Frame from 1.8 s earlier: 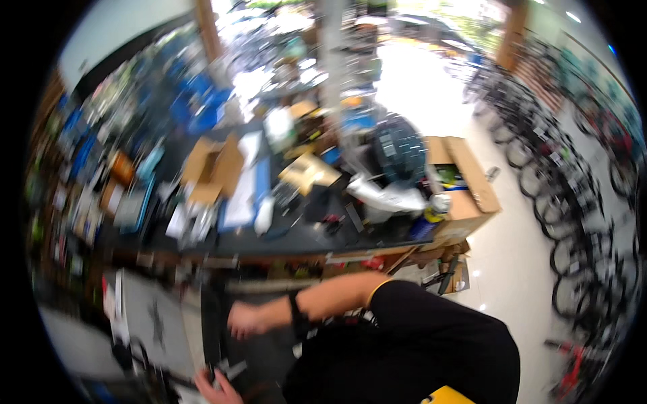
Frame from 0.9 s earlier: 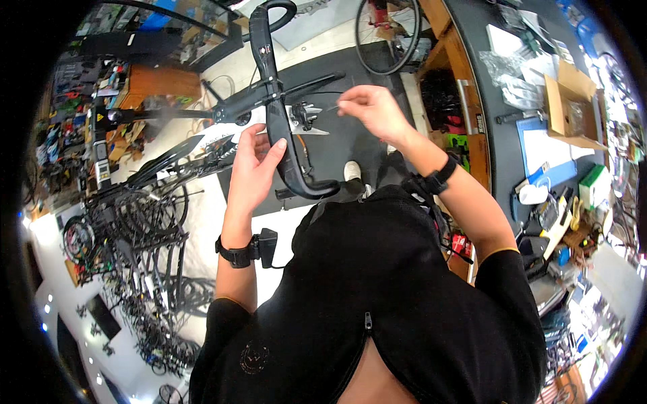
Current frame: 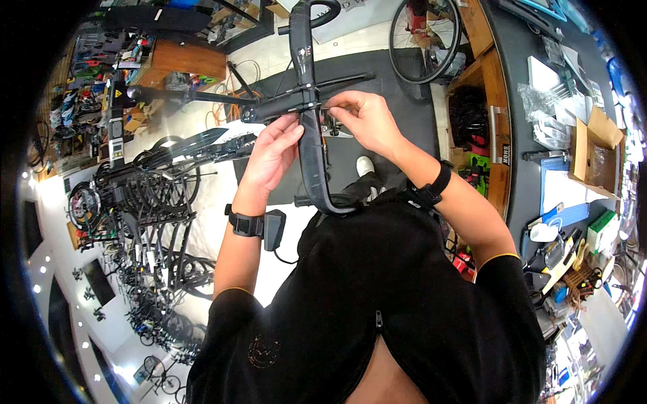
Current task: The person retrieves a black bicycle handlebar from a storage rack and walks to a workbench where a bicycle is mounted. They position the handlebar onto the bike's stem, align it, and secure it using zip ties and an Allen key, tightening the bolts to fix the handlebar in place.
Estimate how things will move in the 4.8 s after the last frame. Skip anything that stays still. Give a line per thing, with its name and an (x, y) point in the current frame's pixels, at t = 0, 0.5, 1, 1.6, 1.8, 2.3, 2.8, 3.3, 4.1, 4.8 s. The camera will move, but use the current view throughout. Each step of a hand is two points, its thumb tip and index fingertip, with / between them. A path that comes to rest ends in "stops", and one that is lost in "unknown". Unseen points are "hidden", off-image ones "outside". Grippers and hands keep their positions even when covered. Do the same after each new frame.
small black Allen key: (325, 107) (341, 98) (346, 100) (334, 100) stops
left hand: (300, 126)/(311, 111) (306, 137)/(320, 108) (308, 134)/(320, 109) (309, 133)/(317, 111) (309, 132)/(317, 110) (308, 132)/(319, 112) (309, 134)/(320, 112) (309, 136)/(321, 111) stops
right hand: (334, 112)/(331, 107) (339, 91)/(340, 110) (344, 87)/(348, 109) (334, 94)/(339, 113) (333, 92)/(338, 112) (335, 88)/(337, 110) (337, 90)/(340, 113) stops

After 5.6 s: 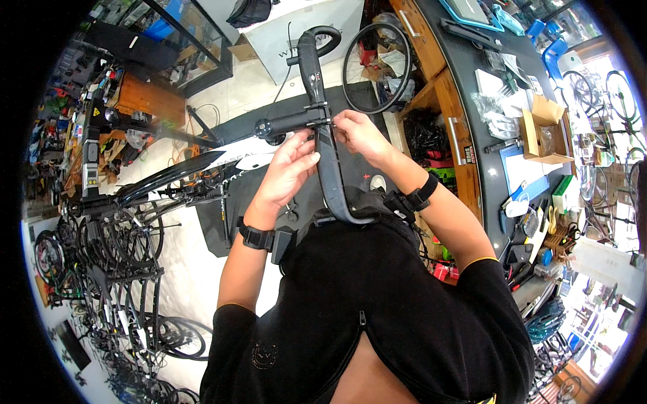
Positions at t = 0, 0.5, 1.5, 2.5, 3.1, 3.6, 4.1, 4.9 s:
small black Allen key: (335, 124) (335, 128) (335, 143) (334, 124) (341, 126) (323, 118) (318, 117) (312, 112)
left hand: (318, 153)/(321, 129) (318, 154)/(321, 129) (317, 154)/(321, 129) (318, 153)/(321, 130) (316, 154)/(320, 129) (308, 158)/(305, 131) (301, 159)/(294, 133) (298, 163)/(291, 138)
right hand: (333, 113)/(331, 130) (334, 115)/(334, 133) (334, 117)/(331, 135) (333, 114)/(329, 133) (355, 135)/(348, 132) (330, 113)/(329, 111) (322, 115)/(321, 110) (315, 104)/(316, 120)

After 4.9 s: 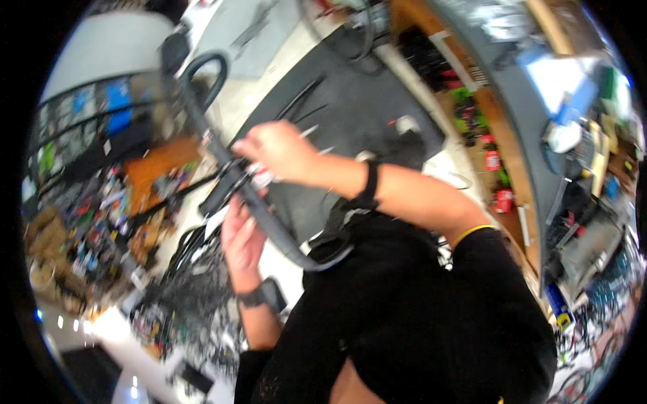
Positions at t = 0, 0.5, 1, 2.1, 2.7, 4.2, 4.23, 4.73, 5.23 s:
long silver Allen key: (556, 202) (556, 202) (556, 202) (574, 168) (360, 59) (284, 147) (284, 147) (286, 145) (294, 140)
left hand: (251, 221)/(243, 185) (251, 212)/(245, 177) (247, 205)/(243, 172) (251, 222)/(229, 211) (363, 163)/(335, 132) (280, 145)/(290, 135) (279, 145)/(288, 135) (280, 145)/(288, 135) (273, 142)/(291, 144)
right hand: (237, 147)/(255, 152) (244, 144)/(257, 149) (236, 136)/(255, 139) (569, 169)/(573, 174) (353, 65)/(352, 68) (311, 129)/(315, 122) (310, 129)/(314, 122) (307, 131)/(314, 123) (302, 140)/(308, 130)

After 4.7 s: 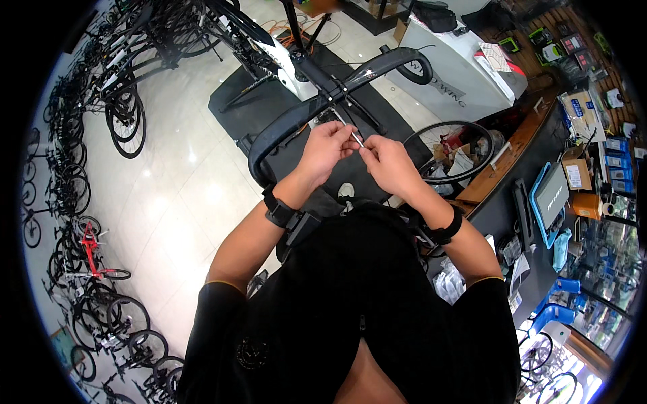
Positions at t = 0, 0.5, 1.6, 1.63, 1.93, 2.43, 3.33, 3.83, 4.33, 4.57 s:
long silver Allen key: (352, 133) (356, 140) (353, 140) (354, 139) (353, 139) (351, 139) (351, 132) (363, 126) stops
left hand: (349, 126)/(357, 132) (353, 120)/(349, 134) (344, 116)/(349, 120) (344, 116)/(349, 120) (343, 112)/(343, 122) (346, 117)/(345, 126) (344, 111)/(345, 123) (345, 143)/(333, 128) (265, 148)/(259, 121) (265, 147)/(263, 123)
right hand: (362, 150)/(367, 154) (355, 146)/(361, 149) (350, 142)/(357, 147) (350, 142)/(357, 147) (346, 144)/(355, 149) (348, 146)/(359, 150) (352, 141)/(361, 141) (371, 144)/(380, 143) stops

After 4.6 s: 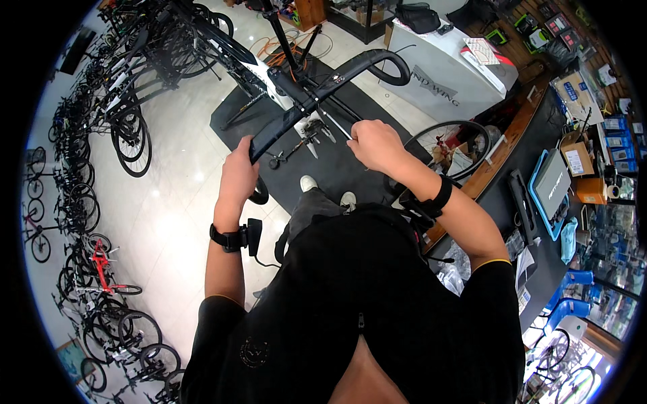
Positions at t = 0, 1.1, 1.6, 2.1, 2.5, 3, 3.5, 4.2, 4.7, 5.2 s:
left hand: (254, 159)/(250, 137) (256, 155)/(249, 137) (312, 156)/(306, 143) (338, 117)/(343, 123) (338, 114)/(343, 121) (334, 113)/(341, 119) (336, 110)/(344, 116) (334, 113)/(340, 118) (335, 110)/(341, 116) (332, 108)/(337, 116)
right hand: (352, 144)/(361, 144) (344, 138)/(350, 146) (340, 134)/(346, 144) (342, 133)/(349, 141) (343, 137)/(351, 143) (342, 139)/(350, 144) (341, 134)/(349, 140) stops

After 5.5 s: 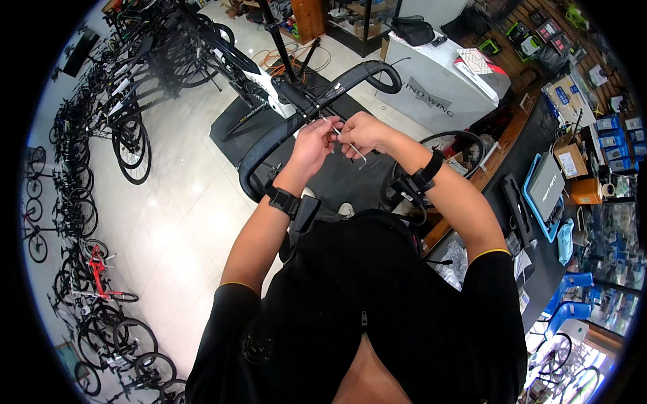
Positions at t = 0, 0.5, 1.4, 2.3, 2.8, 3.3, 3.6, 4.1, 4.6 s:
long silver Allen key: (346, 139) (344, 137) (342, 133) (333, 134) (337, 138) (338, 140) (335, 133) stops
left hand: (331, 114)/(335, 122) (331, 119)/(334, 124) (334, 115)/(337, 124) (291, 150)/(278, 127) (309, 131)/(295, 117) (306, 132)/(295, 118) (306, 133)/(295, 119) (305, 131)/(293, 118) (287, 146)/(278, 122)
right hand: (337, 140)/(343, 144) (334, 141)/(344, 146) (335, 138)/(345, 145) (337, 147)/(343, 150) (343, 154)/(348, 155) (340, 154)/(342, 161) (347, 141)/(345, 151) (341, 148)/(343, 159) (343, 141)/(346, 157)

